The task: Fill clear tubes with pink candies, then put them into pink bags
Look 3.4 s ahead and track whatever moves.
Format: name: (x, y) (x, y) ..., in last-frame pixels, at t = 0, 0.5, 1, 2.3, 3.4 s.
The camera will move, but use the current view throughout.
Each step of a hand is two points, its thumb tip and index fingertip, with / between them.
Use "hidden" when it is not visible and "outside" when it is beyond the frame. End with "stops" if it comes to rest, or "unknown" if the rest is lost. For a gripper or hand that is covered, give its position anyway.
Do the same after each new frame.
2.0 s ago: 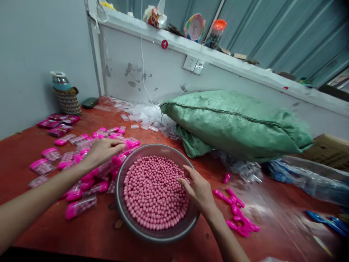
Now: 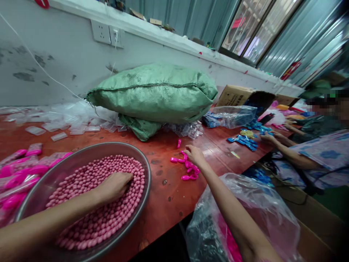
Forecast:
clear plastic tube: (120, 173) (129, 176) (111, 180) (85, 204) (70, 204)
pink plastic cap: (179, 143) (180, 147) (151, 147) (100, 195) (87, 194)
left hand: (126, 184)/(129, 187) (126, 182)/(125, 179) (109, 182)/(117, 176) (89, 203)/(102, 192) (69, 197)/(86, 184)
right hand: (185, 150)/(185, 148) (177, 143)/(180, 141) (147, 154)/(147, 144) (99, 205)/(96, 196) (86, 186)/(84, 182)

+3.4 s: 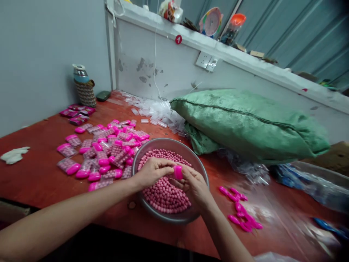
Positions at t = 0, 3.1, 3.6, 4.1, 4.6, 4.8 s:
clear plastic tube: hidden hidden (164, 164) (178, 171) (195, 179) (194, 176)
clear plastic tube: hidden (178, 178) (198, 176) (174, 161) stops
right hand: (184, 167)/(176, 163) (207, 198)/(197, 185) (213, 185)/(210, 179) (204, 164)/(203, 156) (230, 191)/(225, 188) (225, 192)/(220, 189)

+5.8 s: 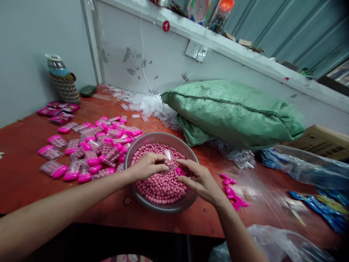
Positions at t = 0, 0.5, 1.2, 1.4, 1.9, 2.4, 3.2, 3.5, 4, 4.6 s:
clear plastic tube: (170, 164) (169, 166) (163, 170) (164, 173) (161, 164) (164, 166) (133, 132) hidden hidden hidden
pink plastic cap: (179, 171) (182, 165) (170, 169) (170, 174) (167, 163) (171, 165) (143, 131) hidden hidden hidden
clear plastic tube: (168, 154) (168, 154) (168, 154) (168, 154) (168, 154) (168, 154) (168, 154) (167, 154) (174, 160) (182, 168)
left hand: (170, 169)/(172, 168) (167, 168)/(170, 168) (167, 171)/(169, 175) (167, 173)/(171, 177) (165, 166)/(170, 166) (166, 167)/(171, 163) (140, 135)/(143, 129) (168, 149)/(167, 150) (167, 155)/(164, 158) (189, 172)/(187, 173)
right hand: (180, 177)/(175, 161) (183, 170)/(180, 157) (173, 176)/(168, 166) (174, 178)/(169, 169) (170, 169)/(165, 159) (181, 165)/(174, 159) (188, 152)/(182, 148) (199, 152)/(197, 150) (244, 182)/(239, 179) (238, 208)/(233, 200)

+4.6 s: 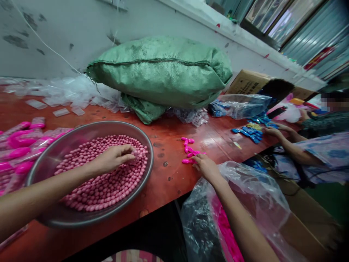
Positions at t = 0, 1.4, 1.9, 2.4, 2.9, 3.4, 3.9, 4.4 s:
clear plastic tube: (137, 154) (79, 166) (82, 162) (74, 171) (78, 171) (67, 168) (59, 169) (70, 176)
pink plastic cap: (187, 161) (112, 169) (112, 159) (91, 163) (95, 164) (82, 160) (83, 155) (90, 164)
left hand: (136, 157)/(136, 159) (84, 167)/(97, 163) (85, 164)/(96, 156) (82, 169)/(94, 160) (86, 170)/(100, 162) (79, 166)/(90, 164) (72, 162)/(86, 150) (80, 169)/(93, 158)
right hand: (196, 163)/(192, 159) (114, 172)/(106, 168) (113, 164)/(105, 154) (92, 169)/(90, 164) (98, 168)/(97, 162) (86, 165)/(80, 163) (108, 154)/(104, 143) (94, 159)/(89, 158)

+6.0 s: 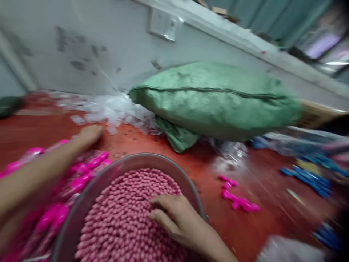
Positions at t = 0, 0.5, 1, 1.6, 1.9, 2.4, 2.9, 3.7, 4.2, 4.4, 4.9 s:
clear plastic tube: hidden hidden hidden (185, 226) (171, 229) (152, 244) (139, 256) (139, 242) (138, 240) (127, 239) (133, 234)
pink plastic cap: hidden hidden hidden (236, 180) (215, 215) (184, 222) (151, 238) (148, 225) (142, 218) (134, 214) (134, 213)
right hand: (153, 214)/(148, 210) (223, 182)/(215, 175) (238, 189)/(232, 184) (236, 187)/(236, 180) (224, 238)/(211, 202) outside/(176, 230) outside/(159, 257) outside/(148, 213) (135, 247)/(146, 199) (131, 249)/(138, 199) (131, 238)/(137, 200)

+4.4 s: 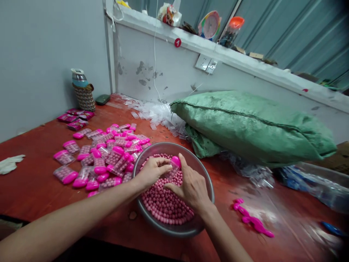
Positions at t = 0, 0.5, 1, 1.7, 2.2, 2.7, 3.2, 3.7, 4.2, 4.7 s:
clear plastic tube: (172, 170) (172, 172) (134, 146) hidden hidden hidden hidden hidden hidden hidden
pink plastic cap: (176, 162) (174, 163) (142, 144) hidden hidden hidden hidden hidden hidden hidden
clear plastic tube: hidden hidden hidden (160, 123) (167, 133) (180, 150) (205, 183) (194, 183) (184, 180) (184, 194)
pink plastic cap: hidden hidden hidden hidden (260, 189) (244, 201) (236, 186) (207, 183) (192, 179) (193, 194)
left hand: (176, 168)/(176, 167) (174, 171)/(177, 172) (140, 144)/(142, 142) (161, 128)/(157, 125) unknown
right hand: (169, 179)/(179, 156) (170, 175)/(176, 159) (181, 172)/(184, 156) (181, 175)/(179, 172) (209, 168)/(204, 164) (240, 196)/(248, 201) (233, 187)/(230, 179) (208, 184)/(201, 175) (195, 185)/(190, 176) (196, 204)/(192, 192)

